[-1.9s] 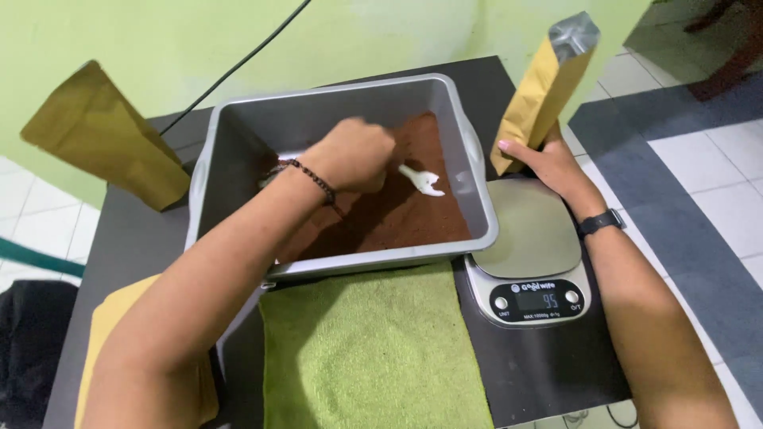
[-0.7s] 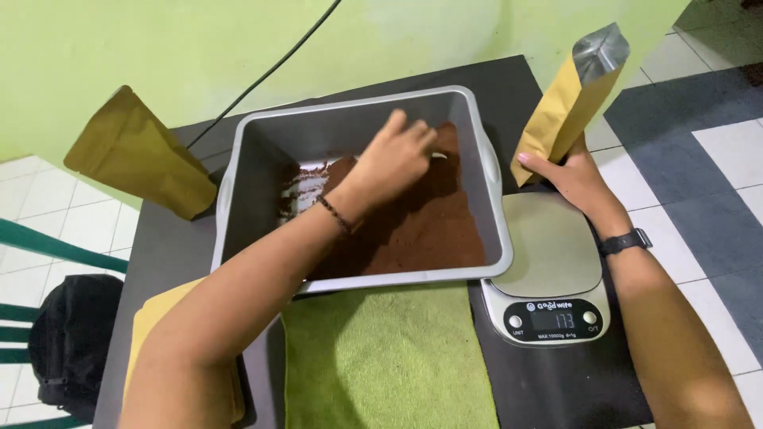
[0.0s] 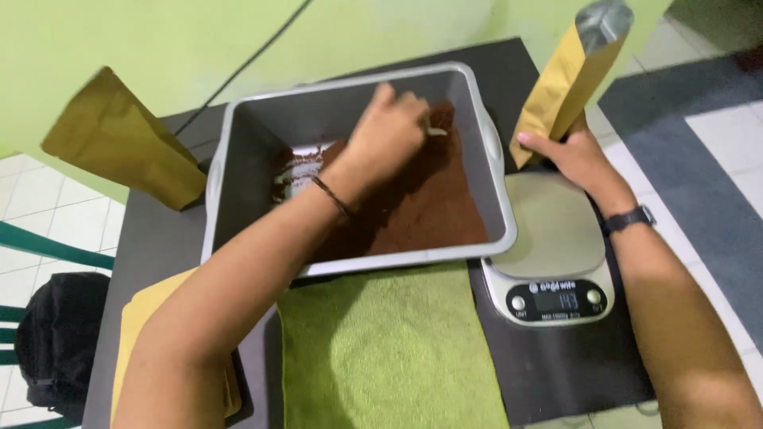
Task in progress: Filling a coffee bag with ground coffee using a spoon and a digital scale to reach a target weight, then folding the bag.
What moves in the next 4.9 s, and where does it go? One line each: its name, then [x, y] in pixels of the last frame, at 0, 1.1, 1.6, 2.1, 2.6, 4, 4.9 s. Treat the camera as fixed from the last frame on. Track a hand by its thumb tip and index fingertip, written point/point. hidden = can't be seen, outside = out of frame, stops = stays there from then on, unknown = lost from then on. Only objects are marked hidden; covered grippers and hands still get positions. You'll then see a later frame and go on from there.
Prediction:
open foil-lined kraft coffee bag: [571, 83] hidden [422, 73] [483, 85] [530, 94] [550, 87] [499, 118]
white plastic spoon: [434, 131] [401, 104] [387, 99] [388, 100] [403, 148] [364, 108] [343, 141]
left hand: [408, 136]/[414, 124] [376, 106]/[384, 111] [366, 109]/[370, 118] [360, 101]/[367, 105] [390, 141]/[385, 150] [342, 111]/[338, 117] [308, 123]/[313, 148]

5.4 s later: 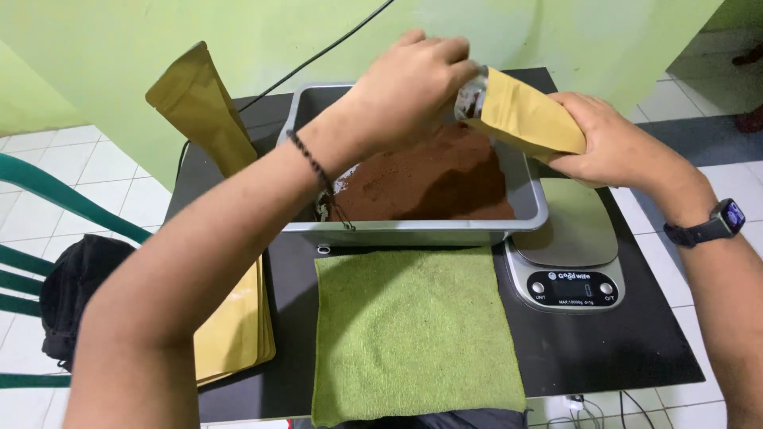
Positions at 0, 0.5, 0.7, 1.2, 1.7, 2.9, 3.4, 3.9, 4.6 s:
open foil-lined kraft coffee bag: [527, 117] [589, 126] [583, 136] [562, 147] [558, 140] [582, 145] [556, 148] [601, 143] [579, 139]
white plastic spoon: [476, 76] [418, 167] [434, 173] [399, 127] [487, 103] [423, 140] [476, 80] [424, 111] [421, 155]
left hand: [453, 86]/[469, 86] [408, 163]/[394, 168] [429, 168]/[412, 165] [376, 113]/[376, 131] [457, 87]/[463, 107] [397, 125]/[402, 138] [435, 60]/[447, 73] [401, 110]/[407, 118] [404, 144]/[405, 158]
right hand: [553, 163]/[543, 110] [594, 170]/[598, 125] [589, 182]/[599, 128] [564, 199]/[569, 133] [549, 192]/[562, 123] [559, 191]/[595, 129] [544, 197]/[566, 128] [566, 186]/[614, 132] [557, 182]/[596, 125]

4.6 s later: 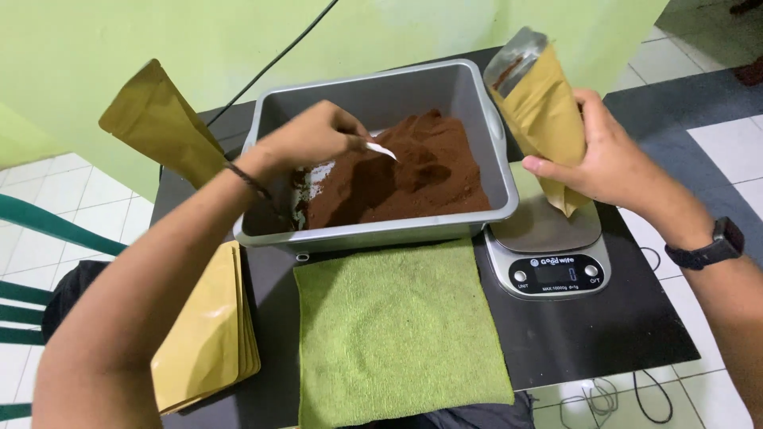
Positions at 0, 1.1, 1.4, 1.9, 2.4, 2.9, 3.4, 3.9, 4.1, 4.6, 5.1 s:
open foil-lined kraft coffee bag: [542, 119] [534, 128] [579, 132] [573, 144] stops
white plastic spoon: [386, 151] [458, 38] [392, 56] [370, 127] [367, 131] [352, 112] [376, 132] [421, 139] [440, 161] [437, 138] [406, 113]
left hand: [367, 142]/[371, 156] [397, 45]/[429, 30] [354, 61]/[366, 58] [361, 129]/[347, 129] [344, 128]/[344, 127] [327, 112]/[323, 119] [360, 131]/[344, 147] [392, 136]/[388, 150] [414, 143]/[406, 150] [403, 121]/[401, 141] [386, 114]/[390, 109]
right hand: [523, 166]/[561, 102] [513, 171]/[554, 101] [539, 172]/[581, 118] [642, 150]/[627, 101] [702, 115]/[651, 124] [676, 105]/[638, 132] [632, 107]/[622, 143] [629, 110]/[617, 146] [618, 115]/[615, 136] [610, 119]/[628, 147] [662, 104]/[667, 72]

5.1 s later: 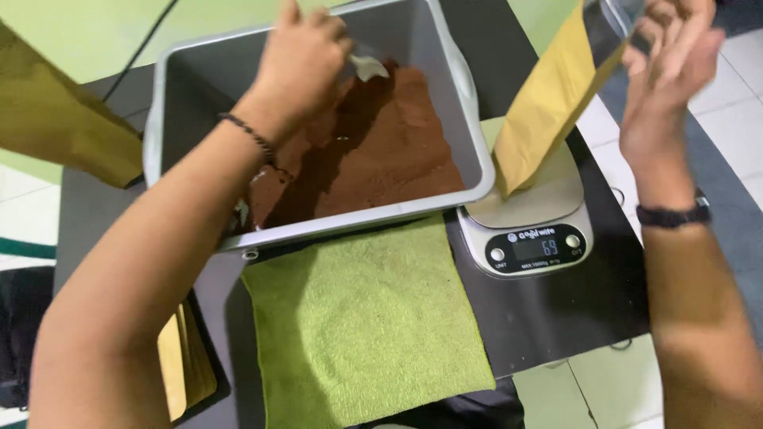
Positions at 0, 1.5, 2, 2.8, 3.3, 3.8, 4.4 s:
open foil-lined kraft coffee bag: [560, 95] [466, 73] [520, 72] [496, 93] [465, 55] [538, 81] [499, 79]
white plastic spoon: [359, 63] [352, 29] [326, 84] [295, 98] [323, 124] [344, 144] [315, 95]
left hand: [335, 67]/[338, 59] [316, 15]/[330, 31] [319, 100]/[306, 97] [254, 80]/[272, 98] [323, 18]/[347, 12] [323, 139]/[320, 154] [284, 79]/[293, 99]
right hand: [663, 36]/outside [465, 129]/[451, 6] [511, 124]/[530, 8] [504, 145]/[487, 30] [466, 122]/outside [523, 137]/[550, 22] [499, 141]/[508, 13]

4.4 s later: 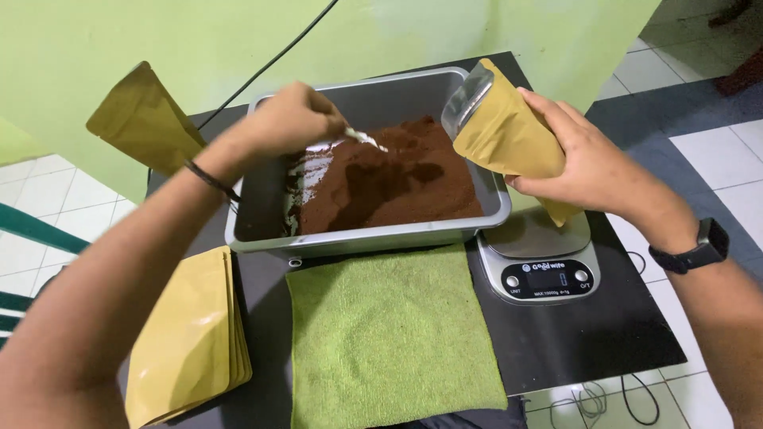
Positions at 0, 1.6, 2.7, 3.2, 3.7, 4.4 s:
open foil-lined kraft coffee bag: [514, 138] [559, 157] [572, 144] [512, 133] [474, 127] [541, 138]
white plastic spoon: [366, 139] [367, 105] [400, 174] [346, 140] [372, 91] [387, 154]
left hand: [345, 126]/[349, 141] [342, 105]/[346, 107] [390, 166]/[388, 182] [320, 127]/[327, 141] [345, 78]/[355, 83] [373, 155]/[367, 162]
right hand: [513, 185]/[522, 90] [679, 112]/[630, 75] [518, 197]/[588, 124] [503, 183]/[493, 94] [468, 178]/[445, 83] [515, 180]/[546, 93]

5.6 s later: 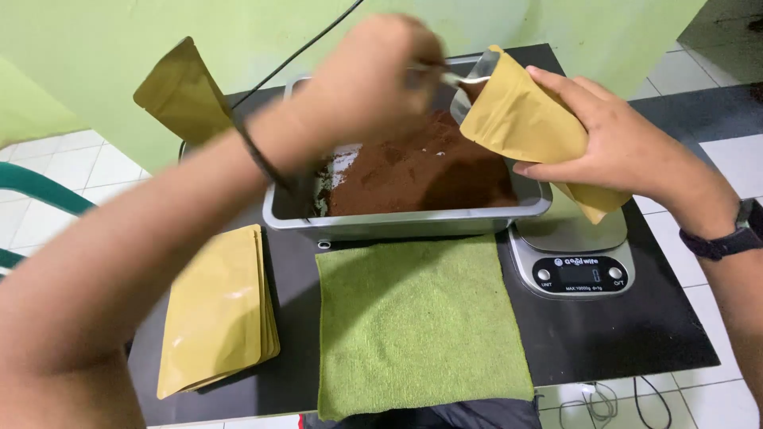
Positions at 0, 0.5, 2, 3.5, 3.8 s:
open foil-lined kraft coffee bag: [534, 129] [587, 137] [621, 150] [590, 134] [601, 157]
white plastic spoon: [454, 80] [430, 40] [413, 148] hidden [378, 104]
left hand: [424, 77]/[425, 82] [401, 49]/[409, 51] [390, 138]/[378, 149] unknown
right hand: [525, 176]/[527, 70] [558, 178]/[611, 110] [597, 198]/[678, 114] [556, 173]/[612, 105] [627, 194]/[670, 119]

